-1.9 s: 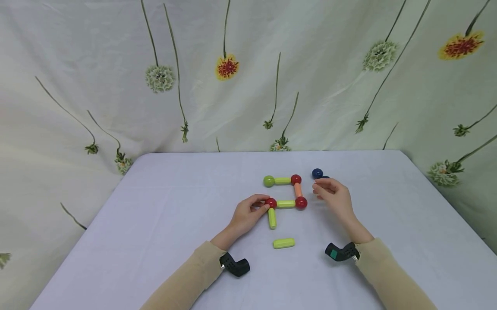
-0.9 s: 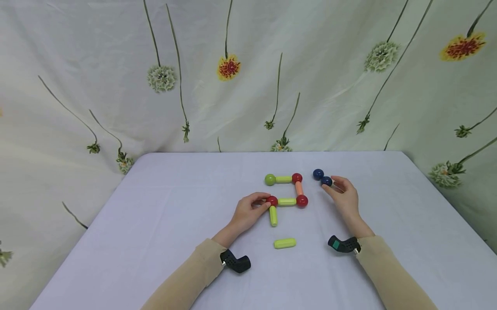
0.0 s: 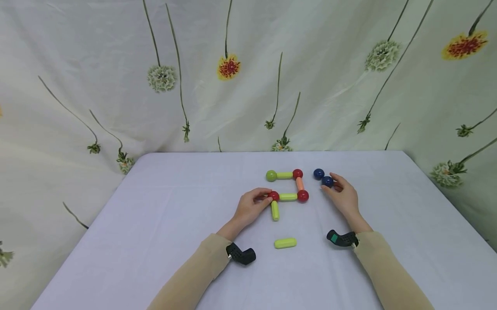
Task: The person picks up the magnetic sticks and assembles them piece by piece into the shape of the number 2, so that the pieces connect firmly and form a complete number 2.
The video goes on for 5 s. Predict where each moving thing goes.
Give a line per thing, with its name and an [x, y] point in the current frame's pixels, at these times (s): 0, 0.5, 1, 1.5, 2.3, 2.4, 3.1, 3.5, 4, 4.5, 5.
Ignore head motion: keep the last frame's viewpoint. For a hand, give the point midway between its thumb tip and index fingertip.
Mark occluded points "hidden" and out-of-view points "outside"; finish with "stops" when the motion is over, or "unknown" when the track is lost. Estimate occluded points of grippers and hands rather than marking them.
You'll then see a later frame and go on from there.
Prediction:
blue magnetic ball: [328, 182] [328, 183] [319, 186] [303, 196] [286, 219] [285, 221] [282, 224] [281, 224] stops
right hand: [317, 180] [318, 182] [309, 182] [292, 195] [276, 218] [275, 219] [273, 222] [272, 223] stops

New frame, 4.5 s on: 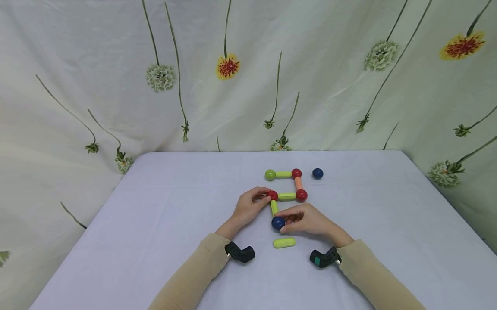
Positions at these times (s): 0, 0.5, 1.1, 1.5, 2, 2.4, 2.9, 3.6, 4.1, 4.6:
lime green magnetic stick: [284, 243] [284, 243] [284, 243] [284, 243] [284, 243] [284, 243] [285, 243] [294, 236] [296, 233] [296, 229]
left hand: [261, 194] [261, 194] [260, 194] [258, 196] [262, 209] [265, 220] stops
right hand: [268, 223] [268, 222] [269, 221] [274, 227] [276, 238] [275, 241] [276, 241] [285, 235] [287, 232] [286, 229]

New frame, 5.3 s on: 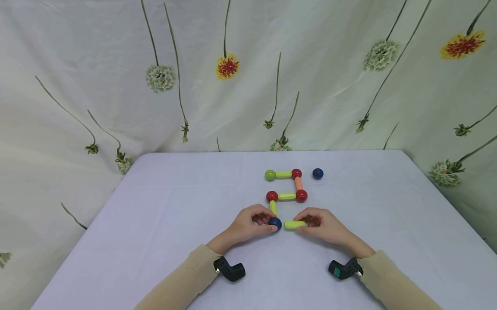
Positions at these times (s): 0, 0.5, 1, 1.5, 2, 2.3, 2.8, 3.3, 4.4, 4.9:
blue magnetic ball: [318, 173] [318, 173] [318, 173] [318, 173] [318, 173] [318, 173] [318, 173] [318, 173] [322, 176] [322, 188]
right hand: [286, 225] [285, 223] [284, 223] [284, 223] [288, 211] [299, 197] [310, 181] [308, 173] [313, 176] [312, 186]

